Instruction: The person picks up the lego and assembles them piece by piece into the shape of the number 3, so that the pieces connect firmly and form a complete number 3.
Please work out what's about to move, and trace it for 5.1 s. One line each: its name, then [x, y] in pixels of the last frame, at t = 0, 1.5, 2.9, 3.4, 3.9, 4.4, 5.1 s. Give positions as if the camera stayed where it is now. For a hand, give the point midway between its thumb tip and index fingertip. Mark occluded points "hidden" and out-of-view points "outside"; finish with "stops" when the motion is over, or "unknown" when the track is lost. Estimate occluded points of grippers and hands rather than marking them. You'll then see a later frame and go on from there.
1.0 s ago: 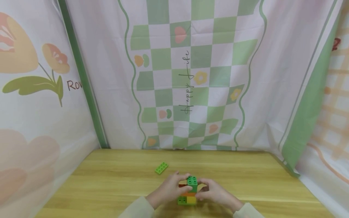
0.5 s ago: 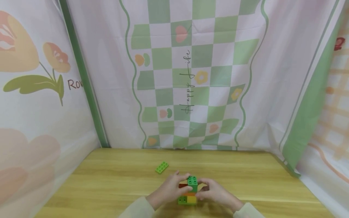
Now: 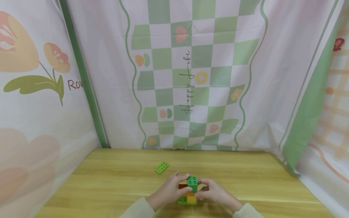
left hand: [200, 182] [193, 173] [172, 164] [169, 162] [167, 165] [167, 166] [167, 169]

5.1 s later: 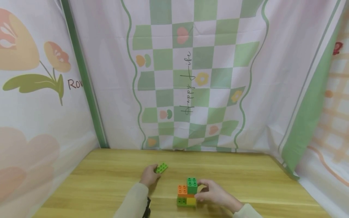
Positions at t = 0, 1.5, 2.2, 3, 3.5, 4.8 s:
light green flat lego plate: [161, 168] [166, 166] [168, 166] [174, 168] [179, 170] [186, 179]
left hand: [166, 170] [170, 167] [171, 167] [177, 169] [182, 171] [191, 179]

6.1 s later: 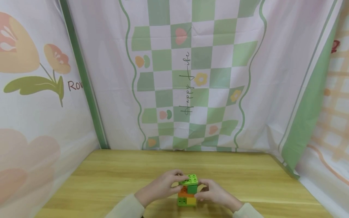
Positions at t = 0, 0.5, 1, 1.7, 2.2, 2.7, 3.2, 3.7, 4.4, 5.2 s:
light green flat lego plate: [188, 180] [188, 180] [188, 180] [188, 180] [188, 180] [188, 180] [187, 180] [187, 180] [187, 180] [184, 170]
green, orange and yellow lego stack: [188, 194] [188, 194] [187, 195] [188, 195] [187, 195] [188, 195] [188, 195] [187, 195] [187, 195] [185, 187]
left hand: [194, 183] [194, 184] [194, 183] [194, 183] [194, 183] [193, 183] [190, 178] [185, 183] [187, 190] [184, 182]
right hand: [200, 190] [200, 191] [200, 191] [200, 191] [200, 190] [200, 191] [200, 191] [200, 191] [200, 191] [197, 183]

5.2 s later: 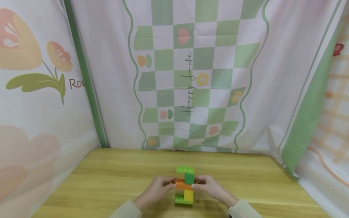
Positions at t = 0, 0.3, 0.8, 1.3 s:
green, orange and yellow lego stack: [185, 187] [185, 183] [185, 179] [185, 180]
right hand: [197, 183] [197, 179] stops

